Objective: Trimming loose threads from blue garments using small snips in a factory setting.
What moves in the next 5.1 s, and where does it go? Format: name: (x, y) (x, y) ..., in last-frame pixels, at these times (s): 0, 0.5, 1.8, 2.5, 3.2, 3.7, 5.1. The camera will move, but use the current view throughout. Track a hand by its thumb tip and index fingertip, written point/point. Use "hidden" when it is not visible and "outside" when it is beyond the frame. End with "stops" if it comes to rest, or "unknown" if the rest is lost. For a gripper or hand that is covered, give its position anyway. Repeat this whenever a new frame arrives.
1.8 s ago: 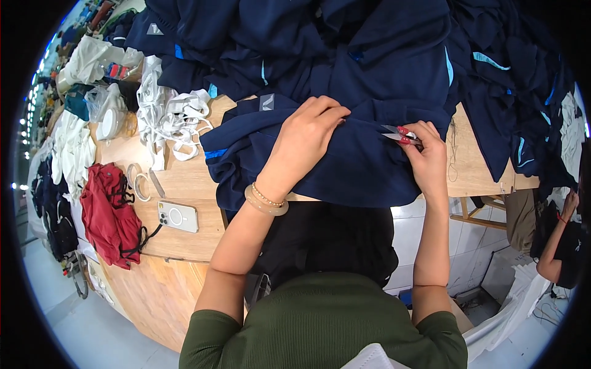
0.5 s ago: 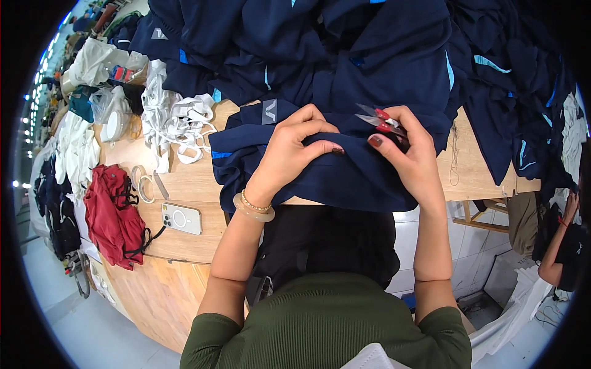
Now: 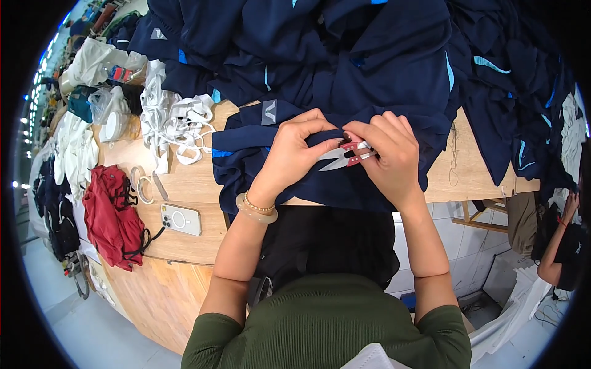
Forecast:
red-handled thread snips: (349, 155) (379, 121) (381, 113) (369, 118) (364, 113) (407, 124) hidden
navy garment with blue stripe: (331, 164) (334, 164) (337, 164) (336, 164) (336, 164) (330, 162) (340, 152)
left hand: (336, 145)/(336, 134) (341, 146)/(339, 133) (336, 121)/(339, 119) (335, 119)/(340, 118) (331, 117)/(336, 116) (320, 108)/(327, 111) (253, 129)/(260, 110)
right hand: (357, 140)/(357, 130) (377, 125)/(373, 113) (384, 117)/(383, 106) (380, 120)/(375, 107) (374, 116)/(370, 104) (380, 153)/(404, 115) (466, 130)/(467, 130)

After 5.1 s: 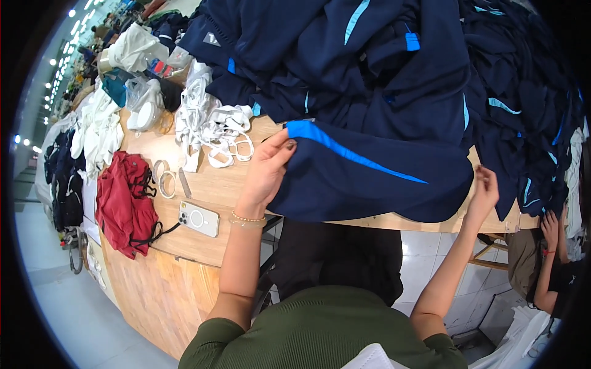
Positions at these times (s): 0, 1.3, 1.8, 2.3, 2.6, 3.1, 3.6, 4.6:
red-handled thread snips: hidden (485, 147) (477, 171) (409, 183) (352, 156) (356, 142) (401, 157) (398, 161)
navy garment with blue stripe: (365, 177) (379, 169) (378, 179) (354, 181) (343, 186) (340, 168) (349, 154) (348, 163)
left hand: (291, 146)/(299, 131) (296, 146)/(297, 129) (289, 158)/(291, 163) (301, 159)/(303, 163) (306, 166)/(310, 169) (356, 196)/(364, 172) (285, 126)/(277, 109) (321, 160)/(325, 157)
right hand: (475, 167)/(477, 167) (467, 137)/(466, 141) (458, 162)/(458, 161) (393, 161)/(398, 145) (339, 151)/(343, 138) (351, 140)/(352, 131) (384, 137)/(378, 122) (388, 168)/(402, 151)

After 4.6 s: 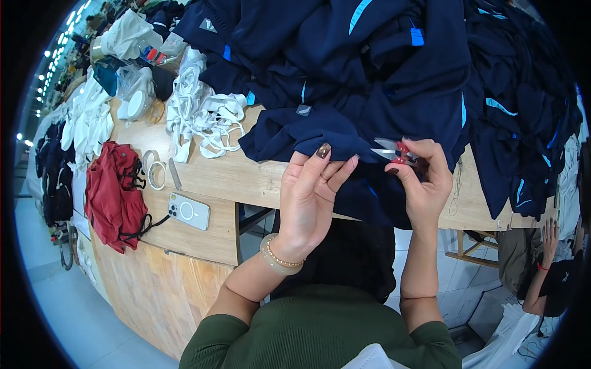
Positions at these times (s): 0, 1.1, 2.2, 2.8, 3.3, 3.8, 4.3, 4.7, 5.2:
red-handled thread snips: (399, 155) (373, 177) (388, 174) (375, 176) (378, 174) (383, 176) (406, 169) (403, 169) (402, 155)
right hand: (388, 162)/(403, 145) (370, 182)/(376, 177) (390, 178)/(399, 172) (372, 182)/(380, 179) (376, 180)/(382, 175) (385, 178)/(386, 172) (411, 172)/(413, 164) (410, 170)/(411, 165) (388, 169)/(404, 144)

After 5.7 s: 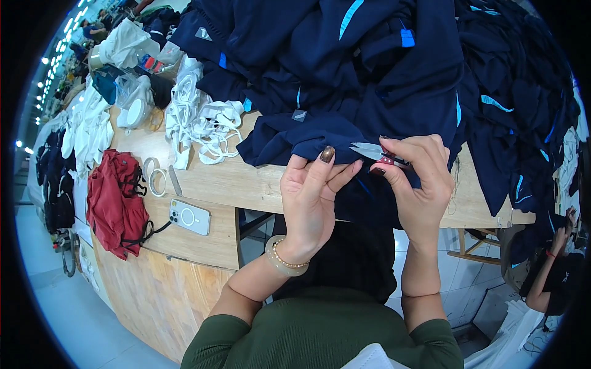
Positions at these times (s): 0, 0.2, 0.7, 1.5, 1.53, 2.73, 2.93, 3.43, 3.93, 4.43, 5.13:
red-handled thread snips: (383, 155) (391, 151) (388, 161) (416, 140) (414, 136) (399, 102) (404, 128) (387, 146) (391, 144) (384, 150) (388, 149)
navy garment with blue stripe: (345, 155) (345, 155) (345, 155) (353, 161) (353, 161) (353, 164) (349, 164) stops
left hand: (323, 154)/(330, 141) (322, 154)/(329, 144) (321, 150)/(331, 146) (333, 157)/(333, 149) (329, 157)/(326, 149) (331, 148)/(345, 143) (325, 142)/(339, 134) (329, 141)/(343, 137) stops
right hand: (374, 165)/(387, 145) (375, 164)/(392, 141) (376, 172)/(393, 149) (387, 139)/(384, 151) (386, 136)/(383, 148) (383, 110)/(377, 110) (398, 135)/(403, 130) (375, 155)/(394, 146) (379, 154)/(398, 145) (374, 161)/(394, 150) (376, 161)/(397, 150)

